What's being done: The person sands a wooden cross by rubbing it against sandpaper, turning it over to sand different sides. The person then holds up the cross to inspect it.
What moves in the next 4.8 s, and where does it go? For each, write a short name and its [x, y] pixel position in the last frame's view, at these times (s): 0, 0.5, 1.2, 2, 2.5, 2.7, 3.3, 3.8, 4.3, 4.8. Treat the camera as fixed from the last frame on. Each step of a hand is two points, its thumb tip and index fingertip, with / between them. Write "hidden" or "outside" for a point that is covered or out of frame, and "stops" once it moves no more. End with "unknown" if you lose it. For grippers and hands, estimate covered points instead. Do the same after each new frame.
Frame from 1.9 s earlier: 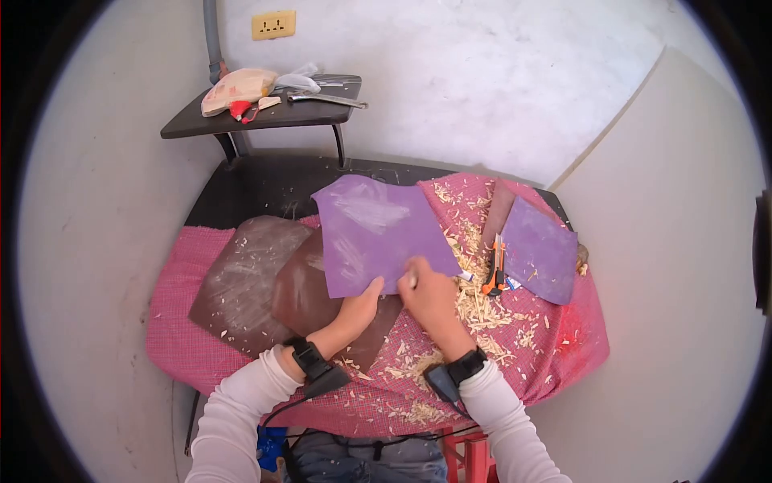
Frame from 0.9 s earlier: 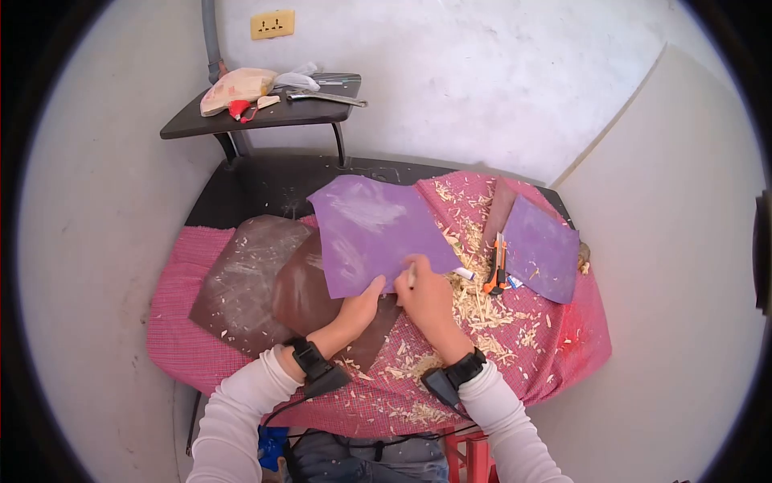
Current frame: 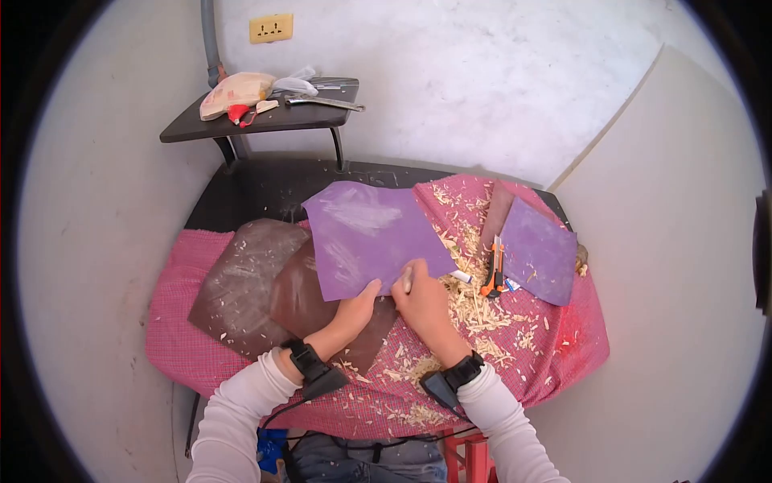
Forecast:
small wooden cross: [408, 279] [399, 283] [391, 289] [392, 286] [407, 278] [397, 287] [403, 279] [403, 277] [396, 285] [404, 281]
right hand: [399, 279]/[408, 269] [392, 279]/[401, 279] [382, 285]/[390, 284] [384, 282]/[394, 281] [400, 274]/[410, 274] [390, 282]/[401, 280] [396, 275]/[408, 275] [397, 275]/[410, 276] [389, 283]/[402, 282] [394, 278]/[406, 279]

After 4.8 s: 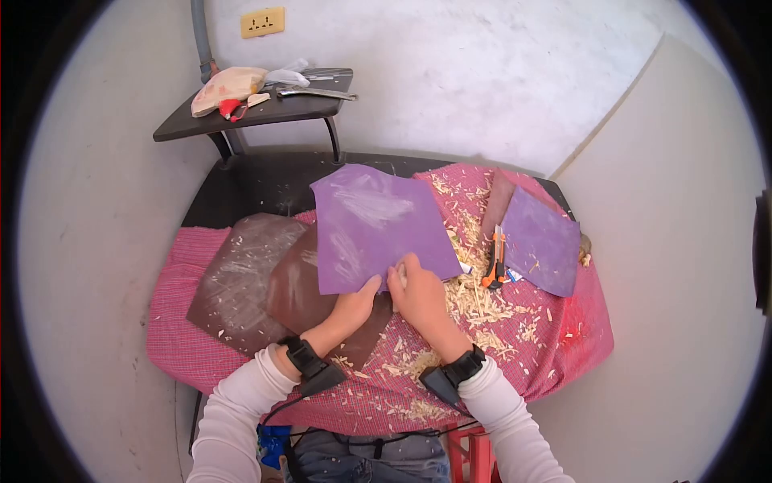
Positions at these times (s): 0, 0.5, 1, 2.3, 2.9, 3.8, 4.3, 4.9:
large purple sandpaper sheet: [379, 231] [377, 230] [379, 228] [364, 231] [363, 236] [363, 236] [360, 238] [351, 234]
right hand: [392, 270]/[404, 271] [399, 266]/[407, 269] [394, 263]/[403, 269] [418, 245]/[394, 237] [421, 245]/[391, 242] [415, 289]/[382, 247] [401, 273]/[385, 233] [390, 274]/[384, 252]

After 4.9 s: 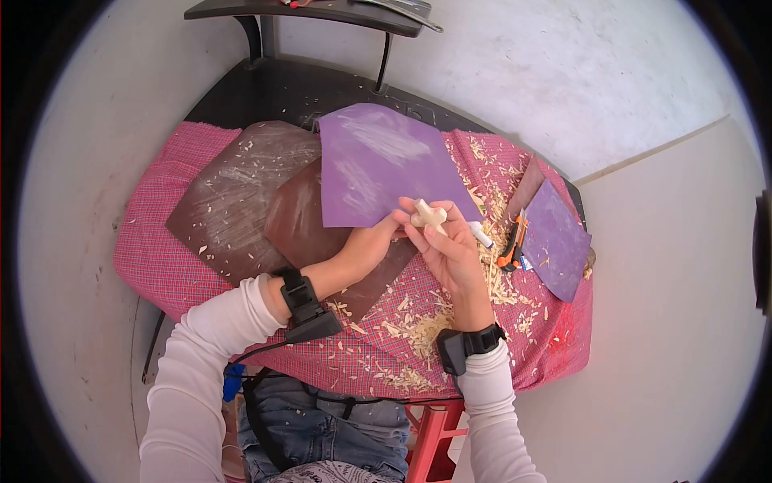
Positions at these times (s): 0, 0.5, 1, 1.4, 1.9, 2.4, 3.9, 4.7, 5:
large purple sandpaper sheet: [387, 169] [374, 160] [381, 162] [377, 158] [395, 149] [386, 153] [393, 150] stops
small wooden cross: [429, 217] [428, 217] [429, 224] [424, 219] [446, 209] [430, 214] [433, 216] [451, 206] [453, 205]
right hand: [427, 227]/[427, 201] [419, 220]/[429, 212] [416, 227]/[433, 216] [412, 224]/[427, 215] [429, 212]/[443, 209] [423, 218]/[435, 212] [421, 221]/[434, 214] [436, 209]/[447, 204] [435, 207]/[445, 202]

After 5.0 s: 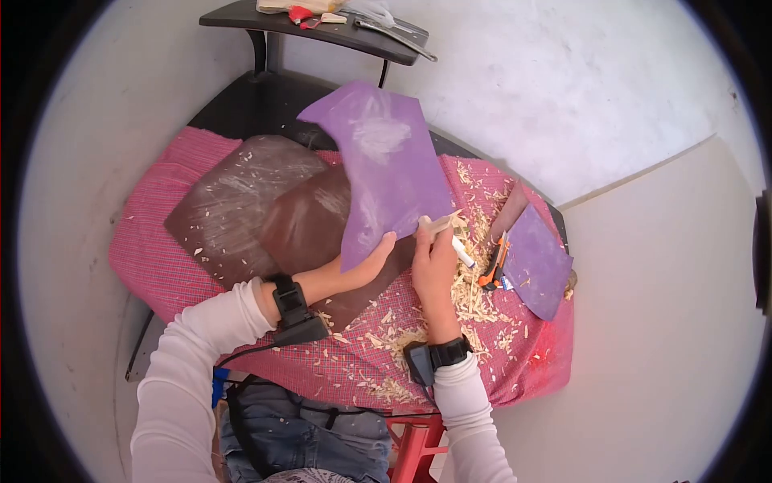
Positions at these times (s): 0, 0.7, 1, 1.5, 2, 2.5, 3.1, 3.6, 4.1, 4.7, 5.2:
large purple sandpaper sheet: [388, 173] [391, 169] [376, 165] [377, 165] [379, 162] [379, 163] [387, 163] [379, 166] stops
small wooden cross: [437, 225] [450, 222] [417, 212] [463, 168] [484, 119] [466, 171] [422, 222] [410, 229] [434, 220] [432, 223] [410, 226]
left hand: [391, 234]/[397, 225] [391, 238]/[394, 223] [384, 231]/[385, 221] [385, 235]/[382, 219] [384, 238]/[378, 222] [392, 225]/[386, 217] [392, 224]/[394, 224] [387, 222]/[394, 223] [378, 231]/[383, 231] unknown
right hand: [420, 226]/[429, 222] [442, 223]/[449, 219] [435, 223]/[424, 191] [479, 202]/[467, 164] [507, 151]/[495, 128] [459, 181]/[472, 178] [418, 232]/[429, 234] [412, 232]/[422, 232] [425, 225]/[433, 224] [425, 225]/[431, 223] [408, 231]/[414, 232]

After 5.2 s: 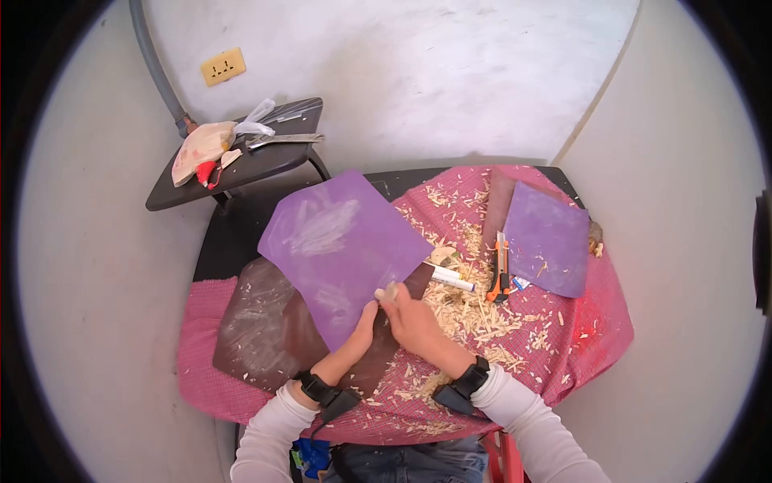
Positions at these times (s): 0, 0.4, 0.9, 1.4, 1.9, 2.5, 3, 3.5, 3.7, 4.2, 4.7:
large purple sandpaper sheet: [340, 251] [339, 251] [341, 254] [348, 250] [346, 251] [342, 253] [336, 256] [335, 255] [333, 259] [328, 263] [331, 267]
small wooden cross: [387, 292] [395, 285] [392, 288] [408, 275] [399, 285] [411, 277] [394, 289] [396, 287] [408, 277] [430, 263] [415, 277]
right hand: [386, 299]/[395, 293] [389, 293]/[397, 286] [387, 297]/[396, 287] [401, 285]/[409, 277] [392, 299]/[401, 283] [401, 289]/[412, 279] [392, 297]/[400, 287] [393, 297]/[403, 289] [398, 290]/[408, 282] [426, 266]/[418, 269] [442, 263]/[397, 271]

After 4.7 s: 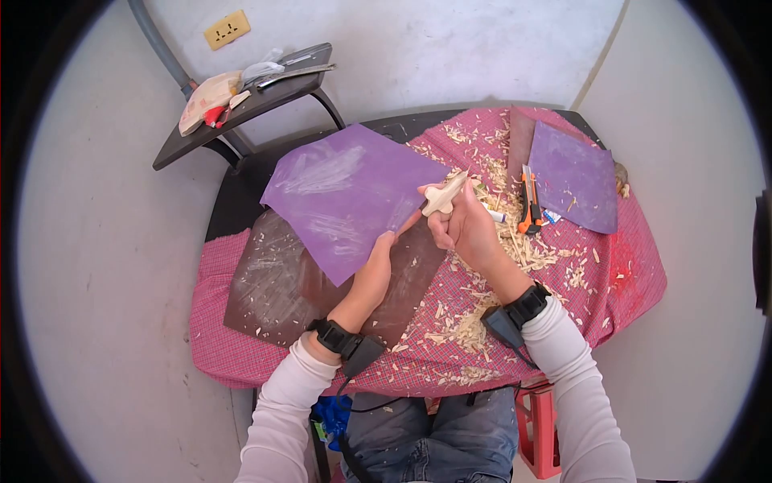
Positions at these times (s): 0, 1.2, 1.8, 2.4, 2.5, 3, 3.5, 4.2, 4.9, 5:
large purple sandpaper sheet: [349, 197] [361, 196] stops
small wooden cross: [443, 197] [436, 202] [440, 206] [451, 212] [450, 212] [437, 212] [437, 209] [433, 203] stops
right hand: [471, 179]/[422, 191] [473, 177]/[412, 198] [476, 176]/[411, 206] [449, 194]/[442, 220] [448, 194]/[443, 218] [440, 208]/[419, 186] [454, 194]/[422, 180] [447, 198]/[425, 175] [436, 216]/[421, 180] [436, 215]/[422, 181]

